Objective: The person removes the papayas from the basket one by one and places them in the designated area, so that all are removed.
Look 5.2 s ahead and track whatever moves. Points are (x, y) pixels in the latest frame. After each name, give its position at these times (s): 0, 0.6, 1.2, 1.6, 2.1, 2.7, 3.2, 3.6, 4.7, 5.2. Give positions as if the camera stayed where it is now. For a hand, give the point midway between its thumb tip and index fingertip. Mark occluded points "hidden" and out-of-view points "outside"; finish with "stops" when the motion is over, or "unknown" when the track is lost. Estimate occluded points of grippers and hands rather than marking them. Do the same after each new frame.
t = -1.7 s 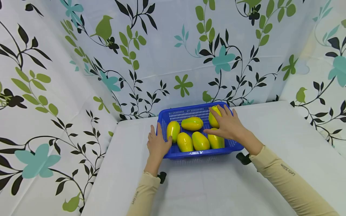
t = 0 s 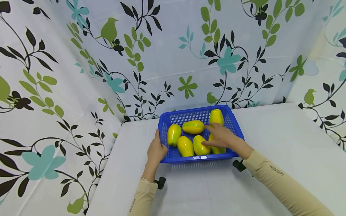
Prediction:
yellow papaya: (218, 145) (217, 145) (215, 141) (216, 138) (222, 133) (227, 125) (234, 117) (239, 125) (223, 127) (223, 127)
right hand: (200, 134) (203, 136) (204, 131) (205, 130) (209, 124) (216, 116) (228, 108) (233, 116) (232, 116) (222, 109)

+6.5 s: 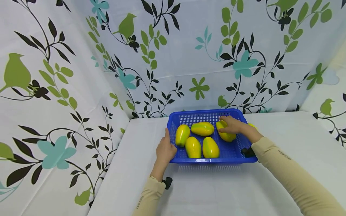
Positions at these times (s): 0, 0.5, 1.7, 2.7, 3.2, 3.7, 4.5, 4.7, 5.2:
yellow papaya: (225, 131) (222, 131) (232, 114) (255, 116) (262, 121) (262, 126) (262, 130) stops
right hand: (215, 124) (213, 128) (227, 112) (248, 113) (256, 118) (257, 122) (256, 124) (254, 122) (245, 115)

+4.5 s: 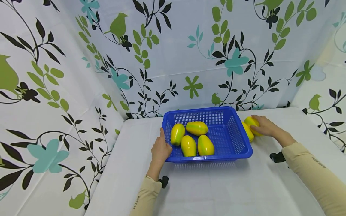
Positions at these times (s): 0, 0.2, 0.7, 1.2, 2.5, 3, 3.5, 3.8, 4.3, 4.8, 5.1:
yellow papaya: (205, 146) (205, 146) (205, 146) (205, 146) (205, 146) (205, 146) (205, 147) (206, 147) (207, 146) (206, 139) (207, 135)
right hand: (248, 121) (247, 118) (238, 112) (222, 109) (198, 129) (195, 134) (193, 140) (193, 144) (195, 145) (195, 137) (196, 132)

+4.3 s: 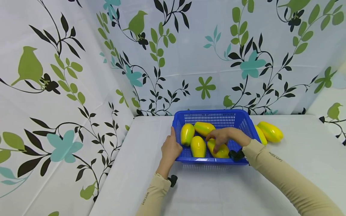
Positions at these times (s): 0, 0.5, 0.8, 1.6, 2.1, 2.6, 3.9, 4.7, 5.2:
yellow papaya: (218, 148) (217, 141) (219, 137) (223, 126) (232, 122) (247, 118) (290, 119) (290, 133) (289, 133)
right hand: (206, 147) (206, 138) (208, 134) (216, 123) (225, 118) (242, 113) (284, 114) (284, 126) (283, 127)

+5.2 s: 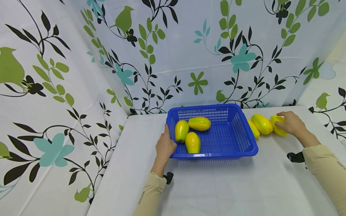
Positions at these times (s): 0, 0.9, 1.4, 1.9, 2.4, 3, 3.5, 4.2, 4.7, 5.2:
yellow papaya: (200, 124) (200, 124) (200, 124) (200, 124) (200, 124) (197, 123) (197, 123) (202, 117) (209, 112) (221, 109)
right hand: (274, 119) (248, 103) (228, 101) (209, 106) (199, 113) (194, 122) (195, 123) (200, 118) (209, 113) (219, 111)

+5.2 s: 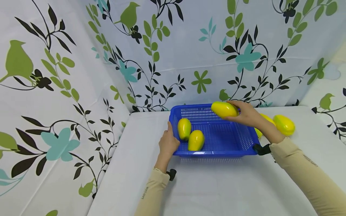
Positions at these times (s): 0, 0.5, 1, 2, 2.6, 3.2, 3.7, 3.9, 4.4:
yellow papaya: (225, 110) (246, 110) (278, 117) (296, 146) (295, 147) (300, 150) stops
right hand: (223, 110) (244, 111) (276, 117) (298, 147) (295, 142) (277, 126) (251, 114) (242, 112) (226, 111)

